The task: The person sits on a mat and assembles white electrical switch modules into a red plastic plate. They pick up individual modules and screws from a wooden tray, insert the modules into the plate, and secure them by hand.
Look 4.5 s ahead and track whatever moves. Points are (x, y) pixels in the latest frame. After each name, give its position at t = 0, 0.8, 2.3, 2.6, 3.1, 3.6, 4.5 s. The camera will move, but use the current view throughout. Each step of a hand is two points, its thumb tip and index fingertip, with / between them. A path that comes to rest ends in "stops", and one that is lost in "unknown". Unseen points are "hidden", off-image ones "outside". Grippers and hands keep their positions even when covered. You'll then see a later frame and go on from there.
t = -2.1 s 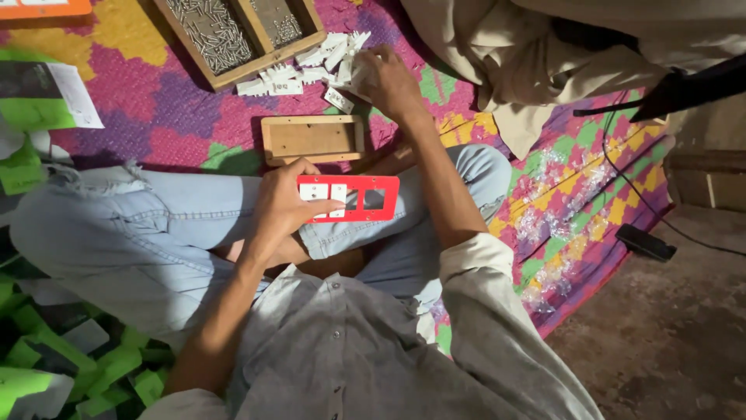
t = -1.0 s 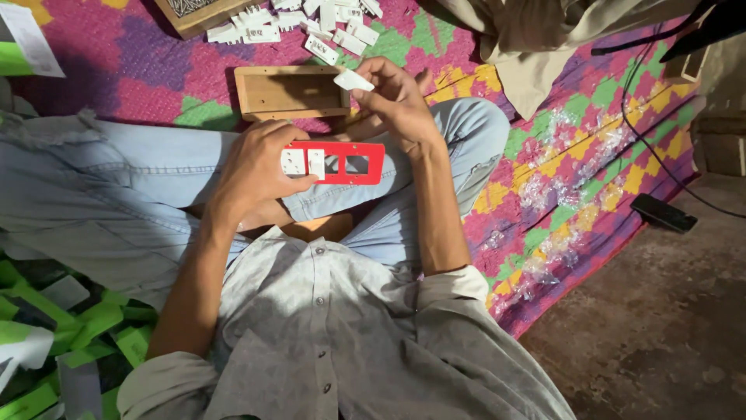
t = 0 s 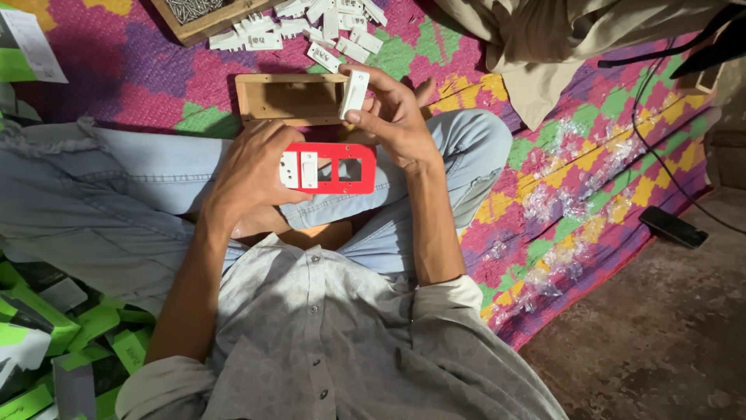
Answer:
red plastic switch plate: (325, 168) (325, 169) (325, 164) (333, 167) (325, 166) (324, 164) (305, 153)
white switch module: (354, 94) (331, 113) (333, 165) (340, 165) (335, 168) (332, 165) (314, 146)
left hand: (304, 196)/(299, 140) (305, 198)/(300, 139) (326, 193)/(317, 140) (326, 193)/(321, 137) (310, 192)/(314, 143) (313, 187)/(313, 136) (312, 177)/(301, 115)
right hand: (347, 117)/(344, 70) (352, 110)/(351, 70) (325, 175)/(329, 129) (262, 44)/(246, 26) outside outside (339, 116)/(340, 116)

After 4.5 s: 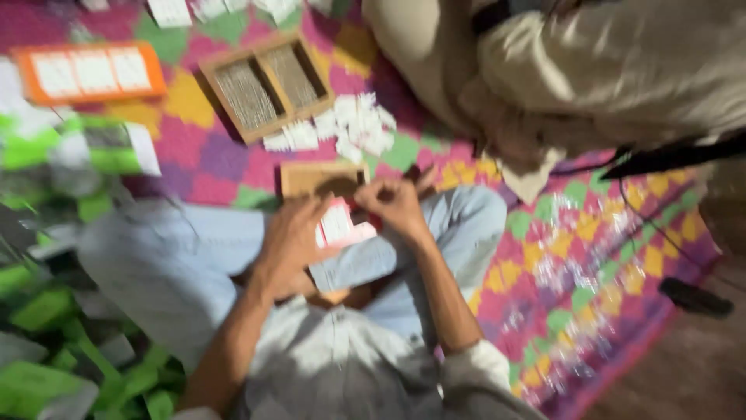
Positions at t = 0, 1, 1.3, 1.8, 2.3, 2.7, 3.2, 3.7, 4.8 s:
red plastic switch plate: (331, 226) (336, 218) (336, 221) (336, 222) (336, 224) (339, 224) (298, 172) (193, 169) (266, 169)
white switch module: (339, 220) (343, 217) (344, 218) (345, 222) (345, 225) (344, 226) (297, 175) (197, 168) (267, 166)
left hand: (336, 248)/(330, 195) (338, 245)/(332, 202) (338, 247)/(335, 202) (341, 248)/(337, 203) (339, 250)/(337, 207) (335, 247)/(337, 210) (311, 201)/(282, 169) (169, 187)/(206, 153) (243, 176)/(276, 161)
right hand: (360, 196)/(361, 196) (366, 195)/(363, 192) (356, 207)/(353, 202) (348, 210)/(349, 203) (347, 213)/(346, 206) (344, 213)/(359, 197) (387, 167)/(385, 167) (308, 84)/(301, 75) (328, 134)/(324, 134)

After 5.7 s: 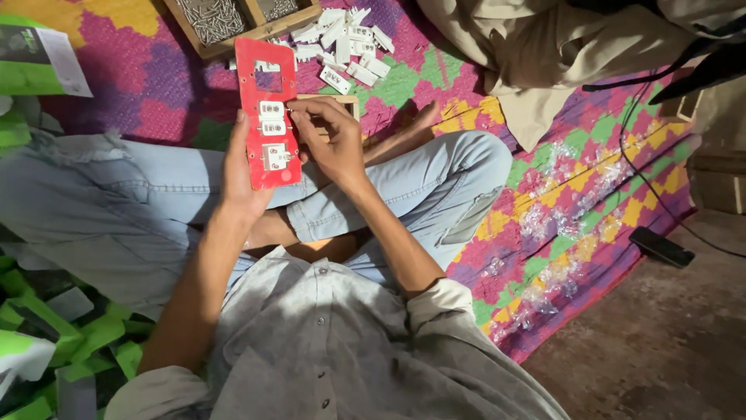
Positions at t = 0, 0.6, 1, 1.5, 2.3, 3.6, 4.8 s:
red plastic switch plate: (269, 113) (274, 113) (274, 114) (280, 116) (254, 106) stops
white switch module: (270, 110) (275, 110) (275, 111) (280, 113) (256, 104) stops
left hand: (238, 113)/(280, 108) (241, 113)/(285, 109) (241, 114)/(282, 109) (248, 115)/(288, 113) (214, 110)/(263, 97) stops
right hand: (297, 117)/(291, 106) (298, 116)/(298, 105) (296, 117)/(300, 106) (296, 119)/(301, 111) (291, 139)/(294, 105) (286, 135)/(288, 113) (282, 139)/(283, 116)

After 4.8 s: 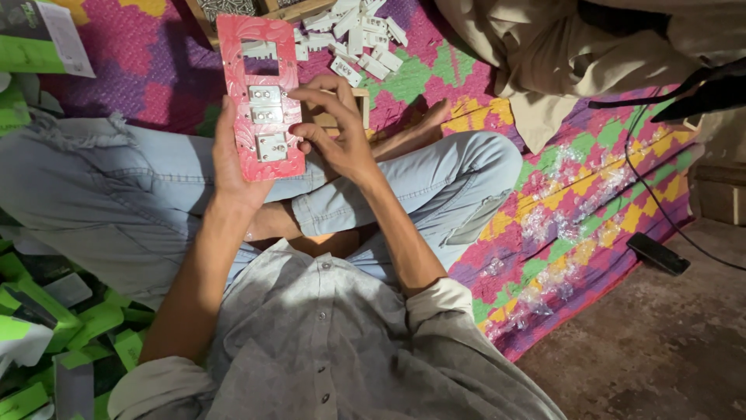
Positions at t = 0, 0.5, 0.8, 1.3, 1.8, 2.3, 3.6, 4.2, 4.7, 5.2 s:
red plastic switch plate: (263, 98) (267, 94) (275, 94) (236, 103) (225, 104) (226, 106) (259, 110) (260, 109) (284, 91) (306, 125)
white switch module: (263, 94) (270, 93) (277, 92) (238, 99) (226, 102) (227, 101) (261, 106) (262, 105) (285, 86) (301, 120)
left hand: (220, 98)/(273, 86) (250, 103)/(264, 93) (280, 113)/(244, 94) (247, 97)/(227, 82) (234, 96)/(214, 80) (236, 94)/(214, 73) (274, 106)/(250, 97) (274, 108)/(251, 99) (322, 163)/(281, 76) (310, 156)/(301, 103)
right hand: (290, 130)/(293, 107) (298, 129)/(296, 102) (302, 125)/(302, 89) (287, 92)/(284, 67) outside outside (299, 105)/(294, 102) (296, 107)/(304, 102) (331, 100)/(326, 95) (344, 103)/(338, 105)

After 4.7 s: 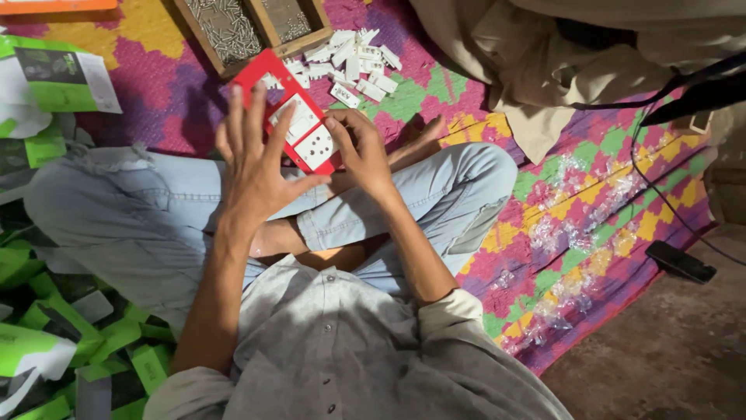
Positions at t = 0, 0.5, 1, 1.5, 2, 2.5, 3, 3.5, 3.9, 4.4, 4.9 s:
red plastic switch plate: (288, 117) (309, 146) (336, 161) (223, 107) (212, 108) (213, 109) (217, 108) (216, 106) (245, 108) (260, 115) (270, 122)
white switch module: (288, 112) (305, 142) (324, 161) (239, 125) (231, 126) (232, 125) (235, 125) (235, 122) (258, 124) (271, 129) (280, 134)
left hand: (325, 181)/(283, 102) (314, 175)/(303, 126) (341, 195)/(315, 143) (203, 137)/(239, 110) (172, 134)/(226, 98) (174, 132)/(223, 96) (178, 136)/(227, 99) (178, 129)/(238, 98) (207, 123)/(259, 100) (222, 121)/(278, 107) (233, 124)/(283, 108)
right hand: (331, 122)/(327, 119) (344, 124)/(339, 127) (360, 116)/(351, 137) (303, 7)/(297, 0) (313, 8)/(310, 7) (314, 5)/(311, 1) (322, 20)/(320, 5) outside (327, 93)/(321, 85) (319, 133)/(314, 124) (307, 137)/(305, 128)

